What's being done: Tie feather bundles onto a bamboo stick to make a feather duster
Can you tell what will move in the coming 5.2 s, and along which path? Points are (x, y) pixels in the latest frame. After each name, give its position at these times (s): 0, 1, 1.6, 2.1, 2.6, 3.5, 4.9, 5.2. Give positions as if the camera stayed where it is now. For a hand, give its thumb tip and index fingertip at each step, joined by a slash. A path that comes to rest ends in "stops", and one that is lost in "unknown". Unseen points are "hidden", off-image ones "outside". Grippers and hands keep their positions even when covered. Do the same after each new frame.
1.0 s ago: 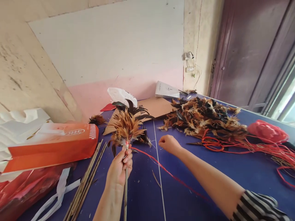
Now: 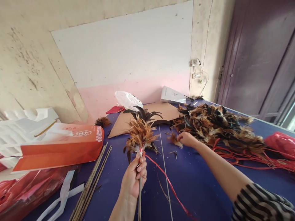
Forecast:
feather duster on bamboo stick: (141, 139) (151, 144) (154, 145) (155, 144) (160, 144) (165, 158) (150, 143) (165, 147)
red plastic string: (166, 177) (166, 177) (166, 177) (166, 177) (205, 220) hidden hidden outside
small brown feather bundle: (175, 140) (164, 145) (163, 146) (165, 143) hidden hidden hidden hidden
left hand: (140, 157)/(141, 154) (154, 158)/(156, 159) (155, 158)/(158, 165) (156, 158)/(158, 167) (158, 165)/(159, 175) (152, 179)/(155, 179) (149, 157)/(152, 156) (163, 164)/(166, 164)
right hand: (182, 140)/(178, 141) (165, 155)/(165, 158) (160, 160)/(160, 163) (160, 158)/(160, 162) (164, 167)/(162, 177) (166, 204)/(166, 207) unknown

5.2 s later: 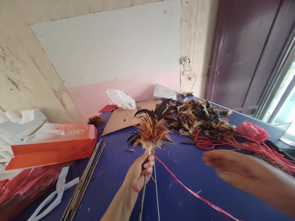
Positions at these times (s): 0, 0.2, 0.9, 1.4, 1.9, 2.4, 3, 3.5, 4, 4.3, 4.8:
feather duster on bamboo stick: (151, 138) (146, 140) (146, 140) (146, 141) (146, 140) (141, 140) (146, 142) (155, 143) (164, 150) (157, 173) hidden
red plastic string: (187, 188) (155, 165) hidden hidden (172, 191) (146, 157) (145, 160) (144, 161) (191, 209) (201, 202) hidden
left hand: (148, 152)/(151, 152) (144, 154)/(146, 155) (147, 155)/(148, 161) (147, 156)/(146, 166) (146, 155)/(147, 165) (141, 153)/(145, 155) (145, 153)/(148, 157) (148, 162)/(148, 165) (147, 170)/(149, 169) (142, 175)/(141, 175) unknown
right hand: (197, 172)/(191, 156) (160, 168)/(155, 163) (150, 150)/(150, 155) (148, 152)/(148, 157) (148, 152)/(147, 156) (150, 158)/(150, 168) (147, 165)/(150, 176) (149, 166)/(147, 175) (151, 164)/(146, 172) (157, 167)/(156, 173) unknown

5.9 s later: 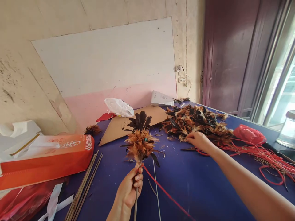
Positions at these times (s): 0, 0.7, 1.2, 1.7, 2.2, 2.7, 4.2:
small brown feather bundle: hidden hidden (184, 133) (183, 135) (159, 134) (138, 152) (144, 149)
left hand: (137, 167)/(139, 165) (136, 167)/(137, 165) (137, 166)/(137, 166) (137, 165)/(137, 166) (138, 165)/(139, 166) (139, 166)/(140, 167) (143, 165)/(146, 163)
right hand: (188, 140)/(186, 142) (189, 139)/(183, 134) (186, 140)/(184, 143) (182, 128)/(181, 124) (164, 144)/(161, 141) (140, 172)/(136, 169) (141, 162)/(144, 167)

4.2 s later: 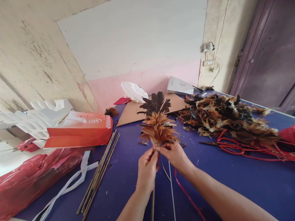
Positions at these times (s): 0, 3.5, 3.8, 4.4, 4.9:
feather duster on bamboo stick: (157, 135) (148, 133) (147, 133) (150, 133) (149, 135)
small brown feather bundle: hidden hidden (214, 124) (162, 129) (157, 128)
left hand: (160, 150)/(162, 149) (148, 149)/(146, 149) (146, 149)/(145, 147) (149, 149)/(151, 148) (151, 149)/(152, 149)

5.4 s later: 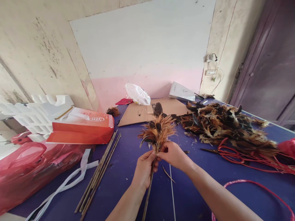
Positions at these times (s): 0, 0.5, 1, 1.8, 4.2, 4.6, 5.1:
feather duster on bamboo stick: (156, 138) (156, 137) (156, 137) (163, 134) (158, 142) (164, 148) (167, 148)
red plastic string: (244, 181) (244, 181) (244, 181) (241, 182) (196, 191) (244, 216) (165, 169)
left hand: (158, 151)/(159, 154) (158, 151)/(160, 152) (158, 151)/(159, 151) (160, 153)/(161, 151) (156, 161)/(155, 164) (162, 164)/(162, 170) (166, 167)/(163, 164)
right hand: (159, 154)/(161, 155) (159, 148)/(161, 153) (160, 150)/(161, 154) (160, 150)/(163, 159) (212, 183)/(204, 167) (168, 171)/(167, 180) (169, 172)/(167, 182)

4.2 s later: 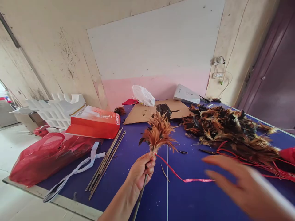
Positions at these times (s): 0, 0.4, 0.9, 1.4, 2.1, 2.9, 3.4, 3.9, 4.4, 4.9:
feather duster on bamboo stick: (156, 139) (161, 143) (163, 144) (165, 143) (164, 143) (161, 156) (160, 143) (155, 139) (152, 138) (152, 138)
red plastic string: (184, 180) (224, 205) (161, 162) (161, 163) (159, 163) (213, 196) (182, 174) (191, 184) stops
brown and black feather bundle: hidden hidden hidden hidden hidden hidden hidden hidden (212, 129) (207, 121)
left hand: (153, 155)/(152, 157) (158, 157)/(158, 162) (161, 159)/(159, 158) (161, 160)/(160, 161) (159, 160)/(161, 163) (141, 170)/(143, 172) (153, 159)/(154, 160) (150, 154)/(151, 151) stops
right hand: (198, 174)/(194, 162) (162, 163)/(161, 171) (163, 163)/(161, 172) (165, 164)/(161, 170) (164, 166)/(160, 170) (178, 165)/(177, 170) (204, 189)/(201, 194) (228, 145)/(227, 147) (209, 136)/(209, 136) (201, 127)/(201, 129)

